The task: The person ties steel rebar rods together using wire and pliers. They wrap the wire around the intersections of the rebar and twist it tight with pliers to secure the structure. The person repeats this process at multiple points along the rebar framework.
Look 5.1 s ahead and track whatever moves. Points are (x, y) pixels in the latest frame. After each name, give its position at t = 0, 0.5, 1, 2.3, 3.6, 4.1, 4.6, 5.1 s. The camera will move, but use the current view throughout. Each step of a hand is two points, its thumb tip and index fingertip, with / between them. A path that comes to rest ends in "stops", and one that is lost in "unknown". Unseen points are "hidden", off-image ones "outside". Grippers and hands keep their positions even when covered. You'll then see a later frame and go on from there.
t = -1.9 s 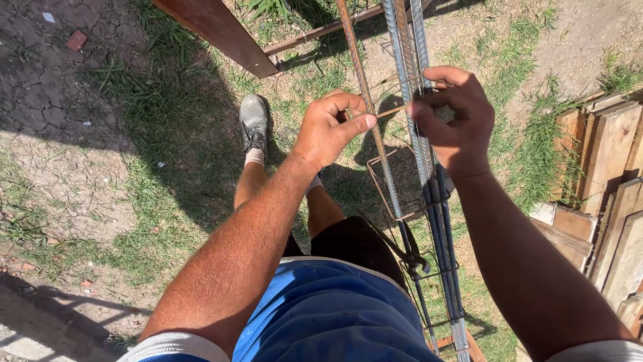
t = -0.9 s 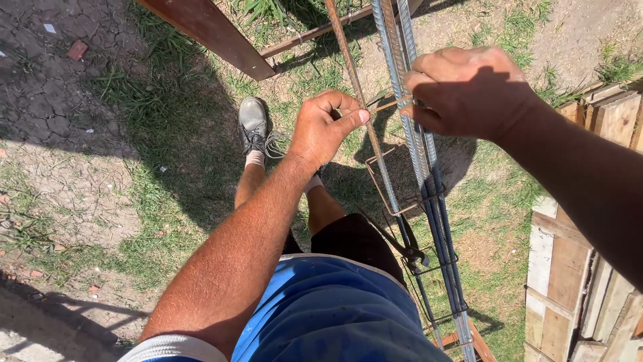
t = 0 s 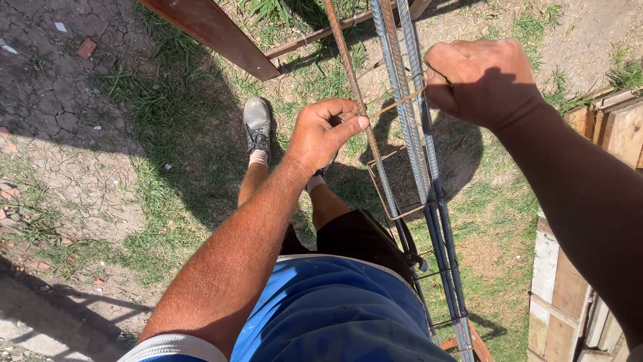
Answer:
coil of thin tie wire: (295, 171) (307, 182) hidden (316, 167) (320, 178) (320, 178) (315, 176) (308, 174)
right hand: (439, 63)/(452, 84) (374, 166)/(369, 152) (355, 180)/(348, 165) (377, 132)/(380, 127) (382, 128)/(381, 103) (384, 122)/(385, 111) (395, 123)/(401, 121) (389, 134)/(402, 108)

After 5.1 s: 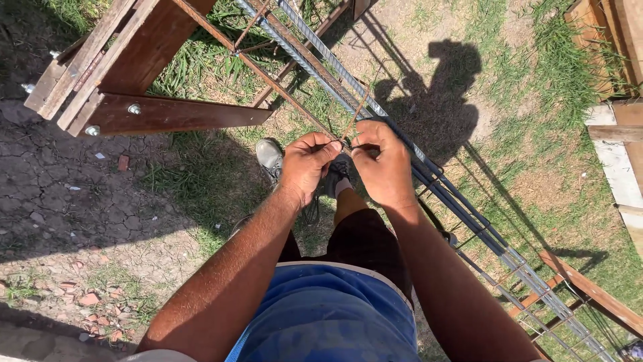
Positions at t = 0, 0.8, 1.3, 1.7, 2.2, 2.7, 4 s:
rusty rectangular rebar stirrup: (359, 109) (357, 109) (361, 110) (365, 105) (365, 108) (367, 112) (368, 117)
left hand: (339, 144)/(336, 143) (345, 141)/(339, 146) (353, 134)/(342, 146) (351, 133)/(339, 146) (350, 134)/(343, 143) (352, 138)/(344, 143) (344, 142)/(337, 145)
right hand: (359, 151)/(359, 127) (353, 153)/(359, 149) (362, 144)/(355, 141) (360, 138)/(354, 136) (361, 141)/(355, 139) (343, 154)/(338, 145) (395, 101)/(387, 92)

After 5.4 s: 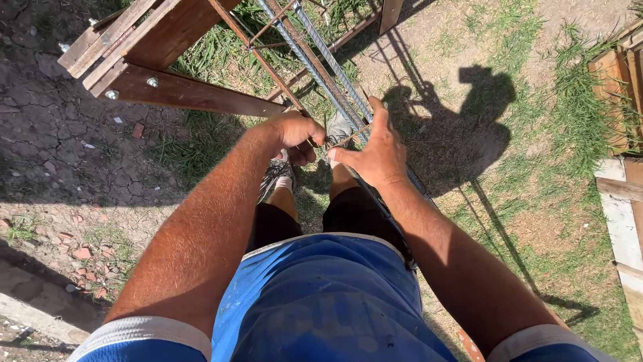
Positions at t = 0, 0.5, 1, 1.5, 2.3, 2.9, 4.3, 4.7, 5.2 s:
coil of thin tie wire: (273, 176) (307, 182) (346, 189) (319, 194) (343, 202) hidden hidden hidden (383, 173)
rusty rectangular rebar stirrup: (355, 129) (352, 125) (357, 123) (353, 125) (364, 111) (359, 121) stops
left hand: (323, 143)/(318, 147) (328, 134)/(317, 141) (319, 156)/(320, 150) (326, 152)/(327, 147) (327, 153)/(330, 149) (325, 152)/(329, 153) (364, 151)/(323, 151) (313, 142)/(335, 130) (327, 150)/(327, 132)
right hand: (330, 153)/(373, 100) (331, 153)/(376, 96) (321, 153)/(378, 98) (335, 148)/(372, 99) (323, 179)/(325, 131) (366, 180)/(361, 171) (364, 178)/(370, 176) stops

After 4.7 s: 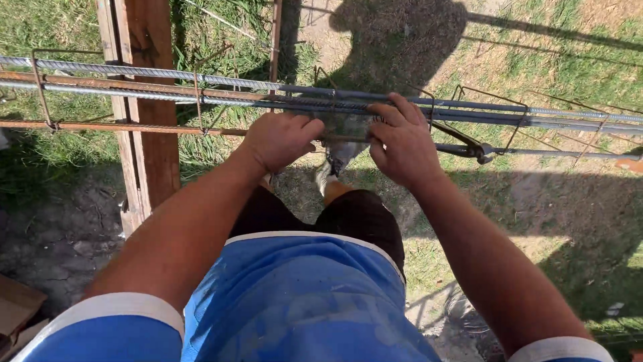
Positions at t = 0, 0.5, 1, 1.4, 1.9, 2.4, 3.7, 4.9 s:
coil of thin tie wire: hidden (379, 124) (373, 126) (383, 131) (396, 137) stops
left hand: (312, 148)/(317, 125) (327, 144)/(314, 132) (320, 140)/(318, 134) (329, 140)/(321, 127) (322, 135)/(312, 138) (323, 132)/(311, 133) (326, 128)/(312, 130) (334, 148)/(320, 136)
right hand: (372, 140)/(372, 136) (373, 138)/(372, 135) (372, 141)/(369, 136) (363, 146)/(356, 135) (426, 183)/(421, 178) (339, 154)/(330, 166) (320, 165)/(324, 164) unknown

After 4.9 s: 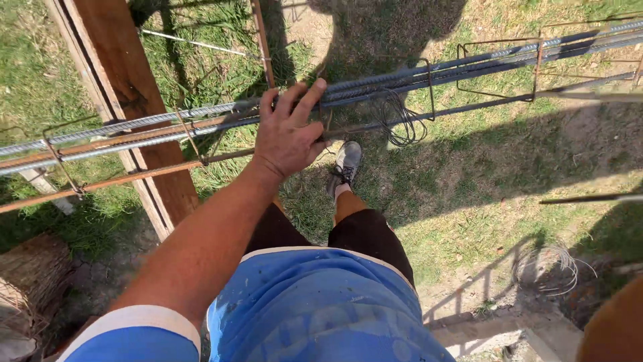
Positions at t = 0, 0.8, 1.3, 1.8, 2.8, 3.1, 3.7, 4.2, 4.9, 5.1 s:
long steel pincer pliers: hidden (384, 308) (346, 216) (347, 204) (341, 203) (347, 213) (385, 203) (622, 110) (477, 97) (477, 97)
left hand: (332, 139)/(314, 131) (321, 137)/(310, 129) (322, 133)/(313, 126) (310, 117)/(307, 126) (312, 115)/(307, 125) (314, 113)/(307, 124) (322, 122)/(308, 124) (326, 131)/(306, 126) (323, 127)/(305, 126) (304, 157)/(298, 155)

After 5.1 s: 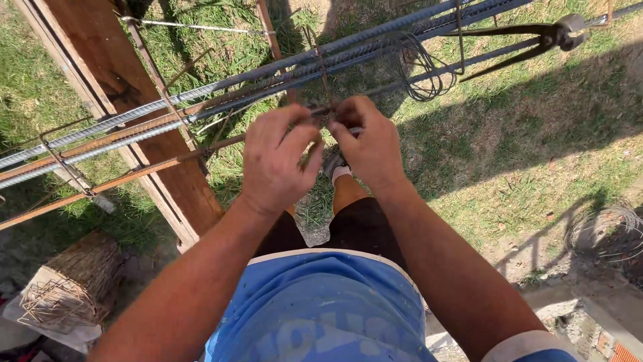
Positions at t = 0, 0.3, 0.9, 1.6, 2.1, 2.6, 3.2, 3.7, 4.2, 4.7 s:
coil of thin tie wire: (422, 69) (422, 69) (422, 69) (427, 78) (424, 101) (378, 141) (328, 182) (330, 184) stops
rusty rectangular rebar stirrup: (323, 70) (323, 70) (323, 70) (323, 70) (323, 70) (319, 51) (322, 65) (326, 69) (321, 73) (325, 80)
left hand: (321, 139)/(315, 137) (314, 122)/(316, 108) (316, 139)/(324, 128) (341, 128)/(321, 140) (333, 133)/(315, 141) (331, 112)/(317, 106) (295, 105)/(308, 32) (313, 86)/(321, 27) (305, 56)/(316, 36) (305, 58)/(319, 35)
right hand: (331, 123)/(338, 111) (341, 121)/(339, 110) (341, 124)/(341, 113) (348, 101)/(342, 94) (358, 107)/(352, 101) (344, 135)/(341, 129) (341, 136)/(341, 127) (348, 139)/(344, 126) stops

